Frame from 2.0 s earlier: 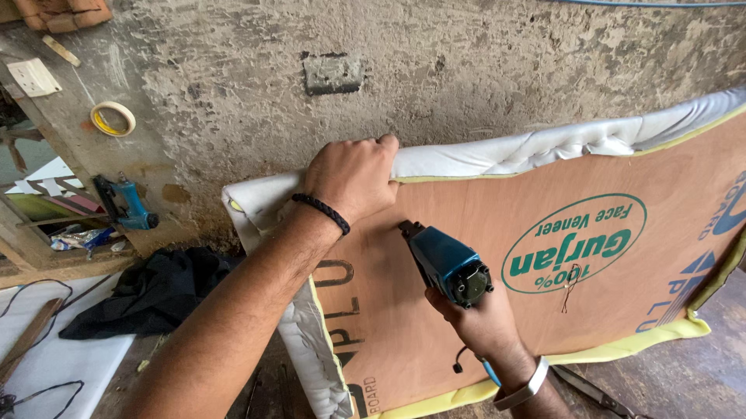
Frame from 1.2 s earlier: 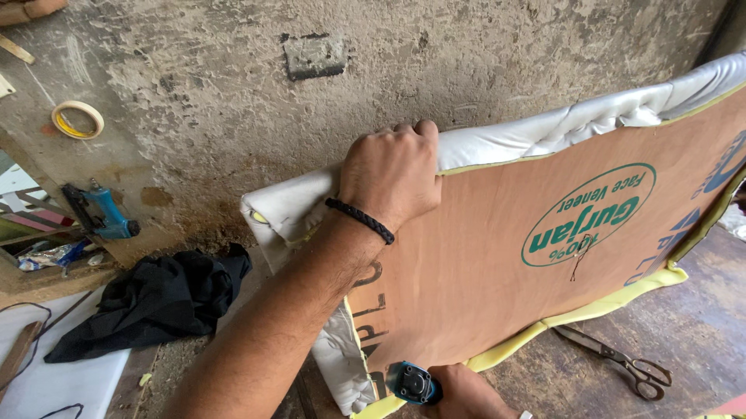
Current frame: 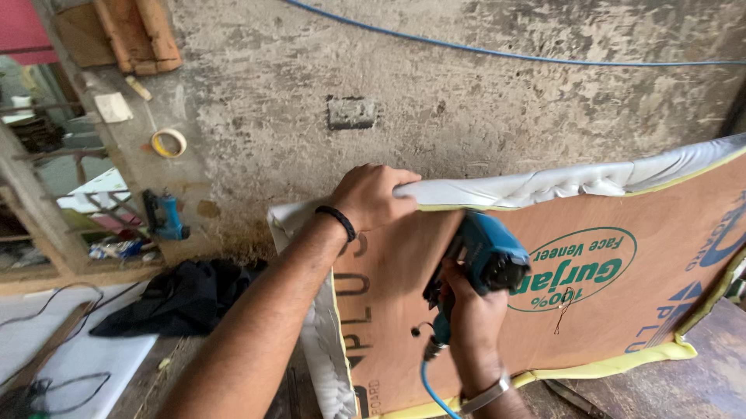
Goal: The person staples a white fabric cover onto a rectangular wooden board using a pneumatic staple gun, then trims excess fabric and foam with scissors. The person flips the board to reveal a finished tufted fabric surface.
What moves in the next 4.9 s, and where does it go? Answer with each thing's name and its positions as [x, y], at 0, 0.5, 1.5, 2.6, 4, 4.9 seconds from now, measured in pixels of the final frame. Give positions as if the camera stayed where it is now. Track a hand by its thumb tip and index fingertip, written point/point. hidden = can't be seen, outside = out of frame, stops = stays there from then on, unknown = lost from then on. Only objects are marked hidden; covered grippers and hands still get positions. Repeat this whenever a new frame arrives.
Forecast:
wooden board with white fabric and foam cover: [542, 285] [532, 277] [504, 256] [506, 256] [453, 244] [495, 232]
blue pneumatic staple gun with hose: [484, 256] [452, 248] [439, 257] [450, 230] [399, 233] [622, 261]
left hand: [411, 204]/[415, 182] [399, 192]/[404, 206] [403, 199]/[432, 164] [388, 225]/[422, 162] [345, 192]/[373, 158] [363, 151]/[353, 155]
right hand: [449, 263]/[454, 264] [423, 272]/[427, 279] [422, 284]/[429, 283] [432, 257]/[439, 255] [382, 264]/[393, 250] [599, 282]/[603, 285]

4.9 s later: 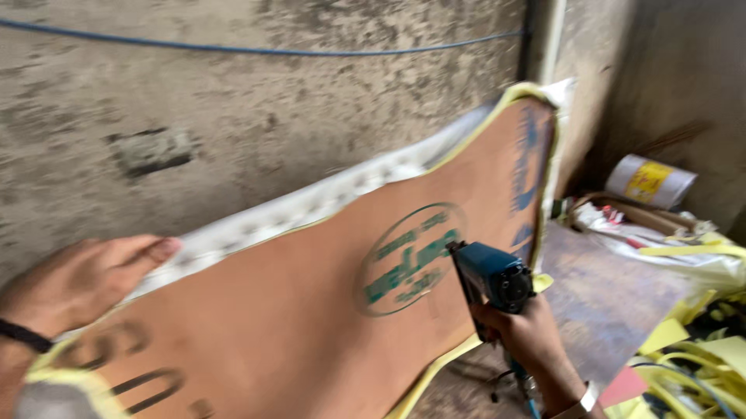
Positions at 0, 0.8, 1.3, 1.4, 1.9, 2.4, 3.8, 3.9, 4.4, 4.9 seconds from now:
wooden board with white fabric and foam cover: [373, 285] [393, 250] [398, 239] [409, 233] [438, 212] [433, 213] [417, 218] [419, 218] [414, 218] [404, 226]
blue pneumatic staple gun with hose: [490, 279] [501, 199] [490, 208] [492, 203] [481, 208] [540, 185] [458, 220] [455, 224] [454, 203] [483, 174]
left hand: [176, 244]/[164, 246] [393, 159]/[391, 183] [444, 153]/[441, 170] [448, 152]/[452, 170] [469, 161]/[468, 138] [474, 161]/[490, 129] [433, 145]/[444, 157] [438, 149]/[446, 154] [437, 166]/[448, 138] [428, 170]/[445, 141]
right hand: [479, 307]/[483, 308] [489, 214]/[489, 206] [482, 222]/[483, 224] [485, 216]/[486, 210] [477, 224]/[478, 220] [525, 199]/[523, 189] [466, 231]/[460, 227] [464, 233]/[450, 215] [458, 218]/[461, 214] [483, 189]/[483, 187]

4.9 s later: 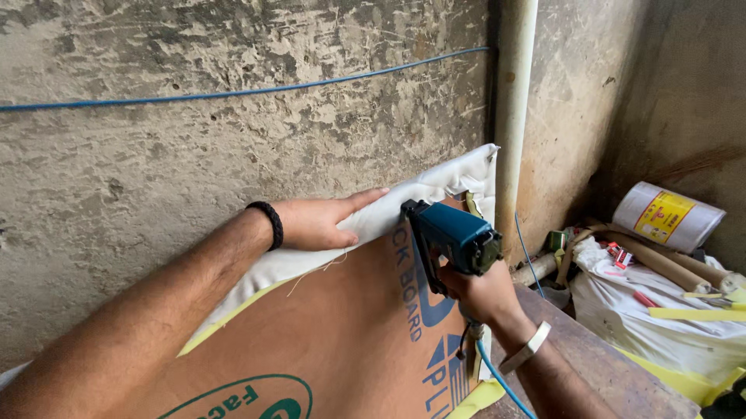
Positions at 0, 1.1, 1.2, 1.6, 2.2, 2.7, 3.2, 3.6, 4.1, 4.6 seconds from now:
wooden board with white fabric and foam cover: [297, 349] [282, 372] [281, 374] [269, 399] [266, 409] outside outside outside outside outside
blue pneumatic staple gun with hose: [450, 239] [411, 259] [417, 267] [406, 294] [408, 272] [380, 268] [375, 258] [372, 276] [342, 277] [335, 312]
left hand: [349, 240]/[385, 184] [347, 252]/[351, 187] [308, 204]/[322, 214] [307, 225]/[326, 213] [319, 258]/[334, 194] [319, 277]/[335, 191] [285, 283]/[298, 238] [271, 297]/[280, 244] [269, 296]/[255, 235] [246, 240]/[281, 230]
right hand: [448, 267]/[451, 260] [405, 294]/[410, 284] [406, 306]/[407, 285] [398, 323]/[411, 321] [398, 311]/[402, 300] [380, 299]/[388, 290] [376, 301]/[389, 294] [360, 311]/[367, 290] [356, 318]/[373, 308] [333, 348]/[354, 337]

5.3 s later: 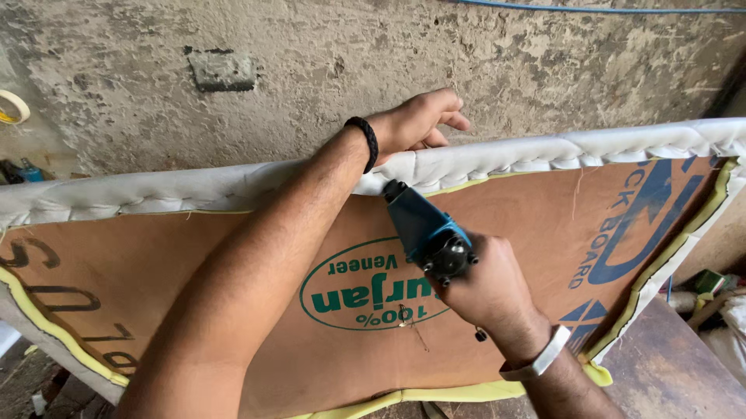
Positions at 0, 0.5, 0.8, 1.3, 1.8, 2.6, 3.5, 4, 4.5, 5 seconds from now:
wooden board with white fabric and foam cover: [390, 303] [394, 297] [381, 299] [412, 295] [384, 301] [317, 295] hidden hidden [384, 302] [386, 403]
blue pneumatic staple gun with hose: [425, 230] [473, 238] [474, 281] [489, 329] [425, 232] [364, 283] outside outside outside outside
large metal scissors: [434, 411] [434, 411] [434, 411] [434, 411] [434, 411] [434, 411] [434, 411] outside outside outside
left hand: [458, 105]/[463, 121] [468, 107]/[473, 116] [422, 160]/[395, 165] [304, 135]/[289, 155] [303, 137]/[292, 156] [288, 124]/[276, 145] unknown
right hand: [431, 269]/[442, 258] [463, 265]/[479, 268] [460, 307]/[474, 306] [456, 360]/[465, 364] [413, 261]/[427, 263] [384, 320]/[396, 320] outside outside outside outside

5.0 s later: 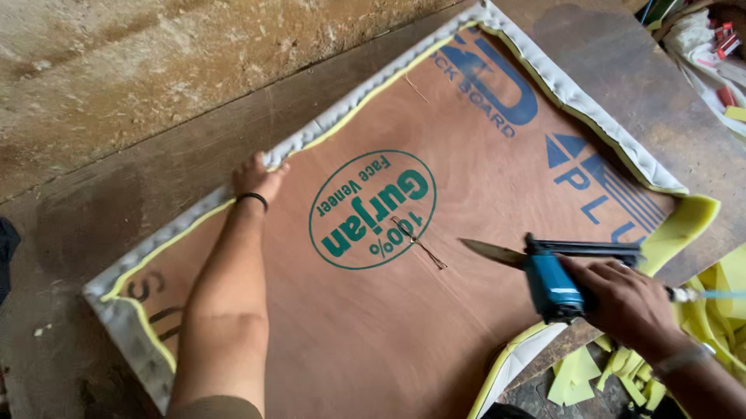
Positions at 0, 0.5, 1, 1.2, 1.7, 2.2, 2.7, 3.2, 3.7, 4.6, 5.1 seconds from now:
wooden board with white fabric and foam cover: [402, 239] [393, 217] [359, 237] [366, 242] [401, 245] [314, 250] [297, 319] [274, 362] [245, 403] [288, 342] [296, 345]
blue pneumatic staple gun with hose: [565, 279] [505, 225] [479, 206] [490, 203] [427, 390] [279, 352] [280, 417] [280, 417] [280, 417] [343, 348] outside
large metal scissors: [504, 255] [437, 242] [435, 260] [435, 260] [435, 260] [435, 260] [435, 260] hidden hidden hidden hidden
left hand: [289, 163]/[260, 149] [442, 320]/[439, 316] [508, 344]/[483, 320] [499, 365]/[477, 359] [512, 388]/[496, 379] outside outside outside outside outside outside
right hand: [577, 295]/[556, 256] [499, 235]/[477, 199] [487, 223]/[462, 190] [488, 223]/[462, 189] [402, 350]/[389, 327] [326, 324]/[295, 311] outside outside outside [400, 332]/[359, 297] [335, 412]/[316, 418]

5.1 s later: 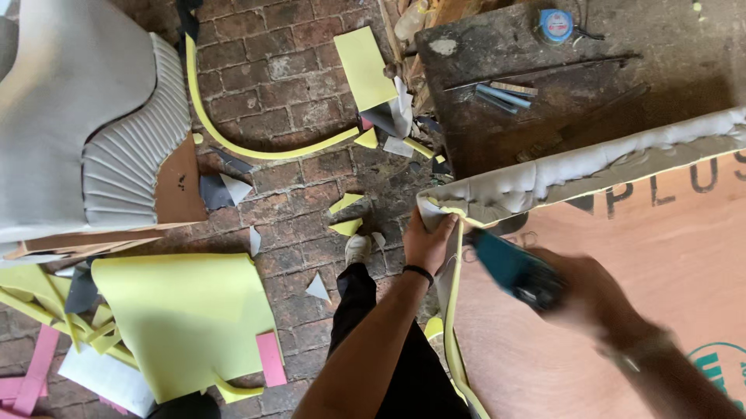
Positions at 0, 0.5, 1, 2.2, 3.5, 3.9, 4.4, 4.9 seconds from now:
wooden board with white fabric and foam cover: [618, 285] [603, 278] [602, 277] [601, 282] [602, 270] [602, 283] [603, 296] [603, 281]
blue pneumatic staple gun with hose: [515, 270] [450, 204] [458, 208] [627, 277] [627, 277] [623, 269] [465, 245] [483, 271]
left hand: [451, 215]/[433, 201] [452, 212]/[433, 200] [462, 217]/[432, 201] [412, 214]/[443, 220] [458, 257]/[423, 220] [461, 254]/[419, 214] [467, 253]/[426, 214] [476, 245]/[426, 206]
right hand: [530, 294]/[526, 273] [478, 232]/[479, 223] [489, 239]/[492, 228] [438, 280]/[464, 301] [561, 270]/[582, 260] [592, 271]/[631, 255] [488, 239]/[504, 241] [508, 264]/[521, 260]

